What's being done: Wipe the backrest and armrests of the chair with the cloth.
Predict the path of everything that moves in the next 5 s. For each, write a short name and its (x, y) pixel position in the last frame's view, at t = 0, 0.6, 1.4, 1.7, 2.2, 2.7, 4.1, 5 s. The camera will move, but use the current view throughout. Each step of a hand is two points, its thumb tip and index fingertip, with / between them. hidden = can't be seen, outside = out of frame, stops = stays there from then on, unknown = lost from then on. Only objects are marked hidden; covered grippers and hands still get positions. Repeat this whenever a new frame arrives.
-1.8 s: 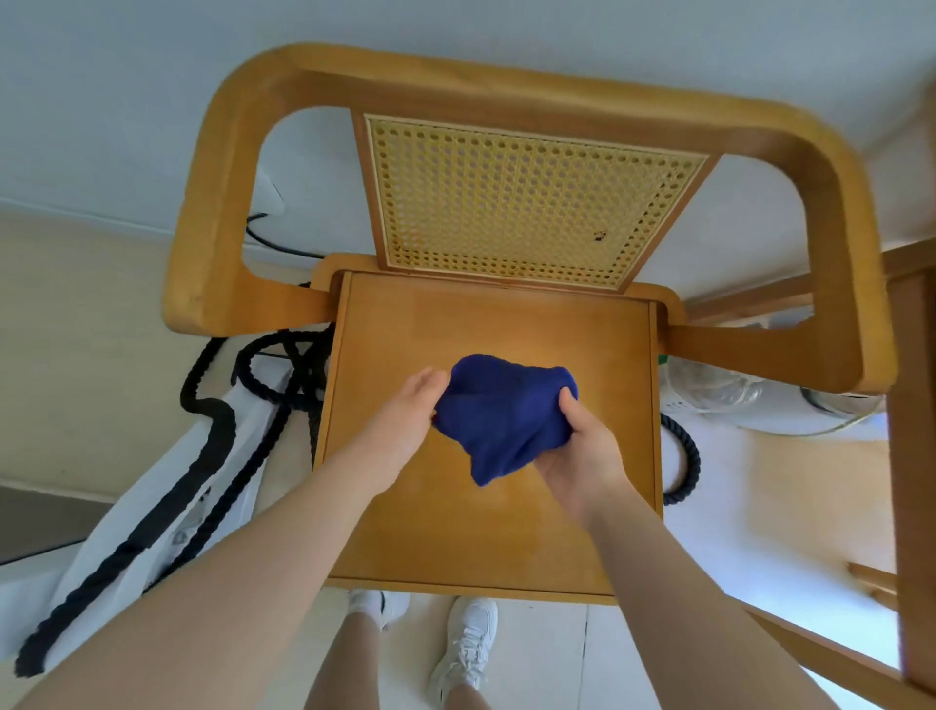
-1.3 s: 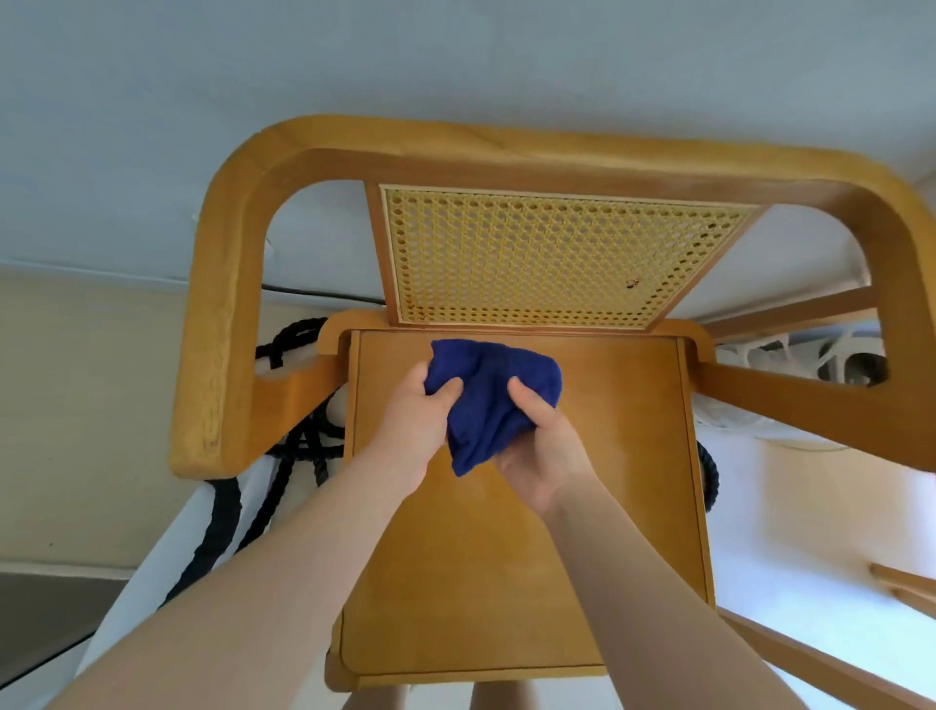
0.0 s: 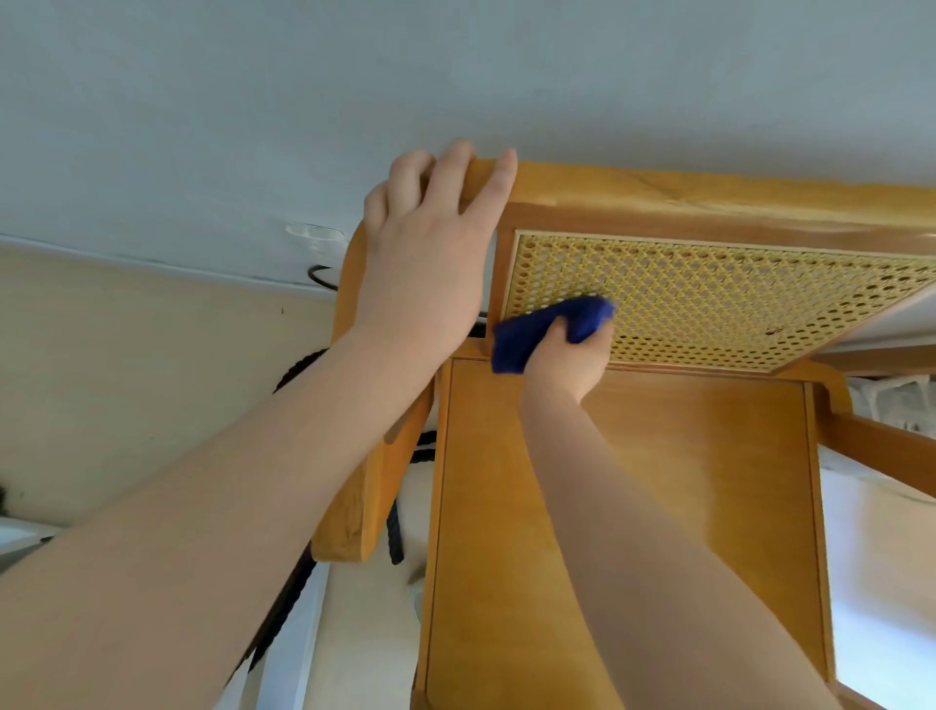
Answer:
dark blue cloth: (546, 328) (508, 371) (537, 320) (512, 365) (579, 341) (683, 328) (722, 361) (883, 270)
left hand: (444, 229)/(496, 140) (434, 285)/(480, 185) (459, 306)/(496, 216) (448, 305)/(492, 217) (496, 268)/(523, 173) (626, 291)/(677, 217) (716, 283)/(806, 185) (728, 301)/(792, 199)
right hand: (561, 324)/(579, 311) (532, 362)/(540, 366) (552, 314)/(566, 310) (528, 355)/(535, 360) (599, 323)/(604, 333) (702, 332)/(707, 324) (759, 354)/(740, 353) (872, 258)/(920, 255)

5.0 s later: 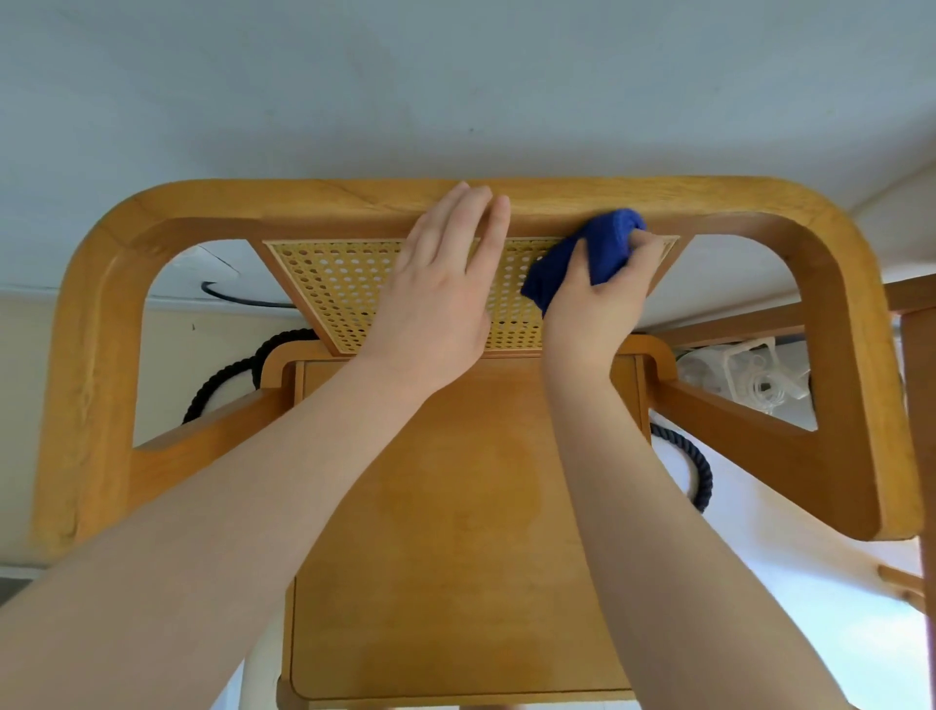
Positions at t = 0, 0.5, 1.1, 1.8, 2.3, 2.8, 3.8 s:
dark blue cloth: (582, 253) (635, 263) (560, 348) (552, 349) (561, 275) (517, 350) (492, 322)
left hand: (465, 291)/(490, 196) (471, 292)/(491, 195) (465, 283)/(486, 193) (447, 289)/(488, 203) (445, 291)/(491, 206) (428, 286)/(488, 208) (351, 300)/(361, 201)
right hand: (582, 242)/(596, 238) (641, 251)/(650, 252) (584, 334)/(592, 331) (573, 342)/(591, 346) (583, 262)/(610, 246) (537, 341)/(543, 343) (497, 334)/(502, 316)

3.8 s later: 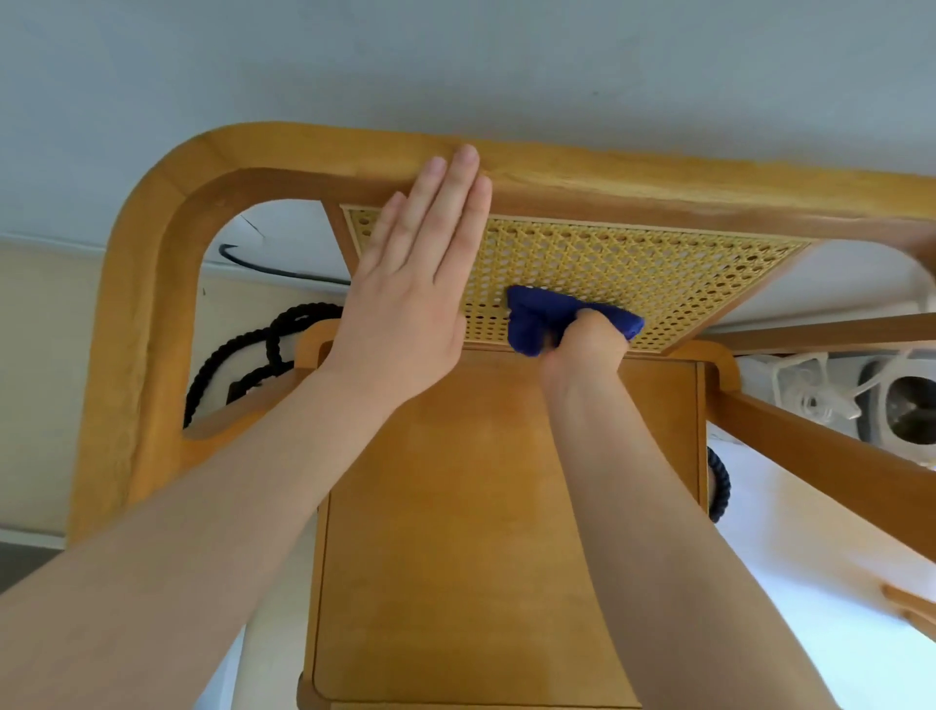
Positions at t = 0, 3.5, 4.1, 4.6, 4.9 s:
dark blue cloth: (567, 315) (394, 291) (437, 390) outside (46, 476)
left hand: (433, 280)/(470, 163) (218, 242)/(285, 150) (130, 200)/(151, 82) outside/(78, 358) outside/(80, 411)
right hand: (575, 330)/(577, 309) (396, 295)/(411, 288) (445, 393)/(476, 372) outside (72, 610)/(40, 566)

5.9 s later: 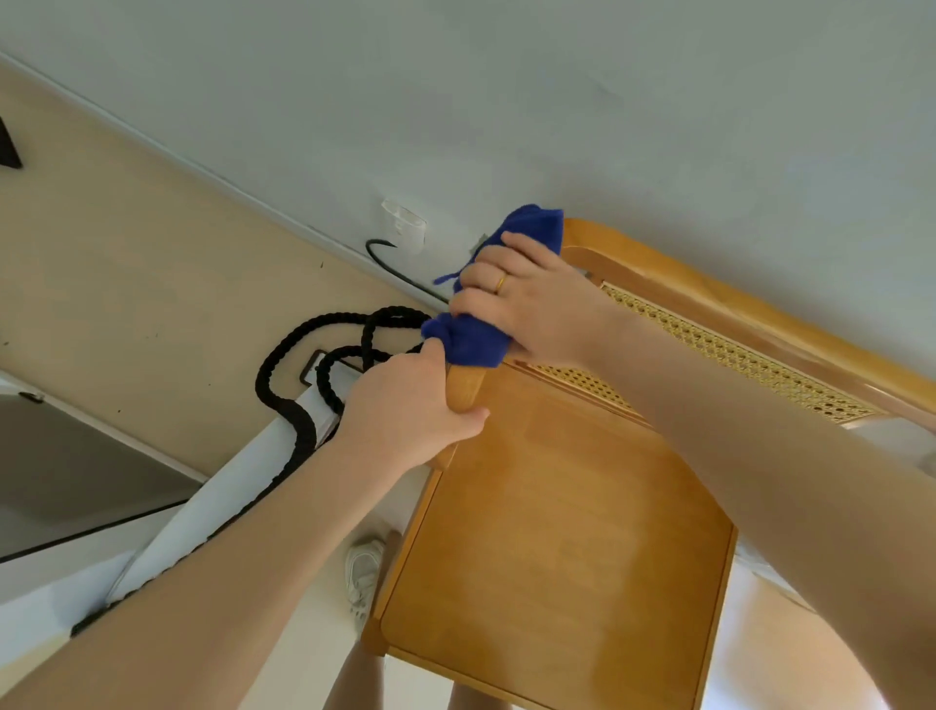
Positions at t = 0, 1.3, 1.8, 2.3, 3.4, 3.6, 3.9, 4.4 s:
dark blue cloth: (494, 283) (748, 316) (744, 315) (900, 388) outside outside outside outside
left hand: (491, 398)/(442, 365) (607, 353)/(608, 268) (690, 289)/(689, 255) (674, 292)/(678, 258) (803, 346)/(815, 325) (790, 342)/(805, 323) (803, 347)/(808, 331) (750, 468)/(794, 407)
right hand: (498, 344)/(464, 314) (741, 345)/(766, 302) (716, 339)/(746, 296) (873, 411)/(919, 380) outside outside outside outside

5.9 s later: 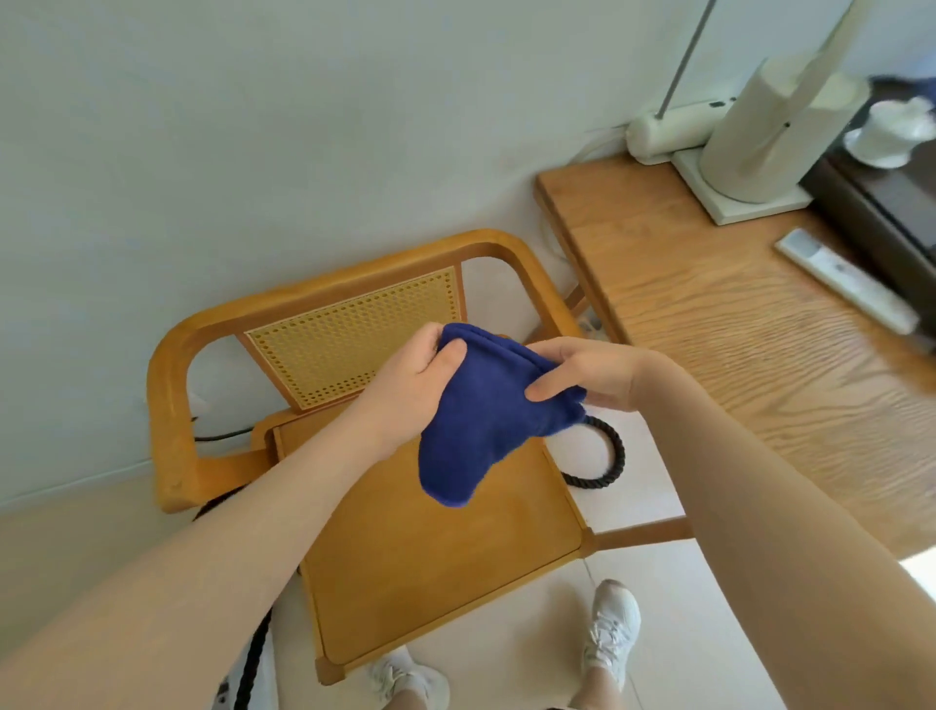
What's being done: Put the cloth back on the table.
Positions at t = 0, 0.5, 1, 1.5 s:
dark blue cloth: (487, 407) (890, 384) (858, 339) (863, 368)
left hand: (462, 335)/(477, 346) (803, 342)/(821, 342) (812, 303)/(821, 298) (795, 369)/(805, 334)
right hand: (518, 398)/(490, 392) (870, 355)/(817, 367) (851, 299)/(848, 296) (814, 327)/(839, 347)

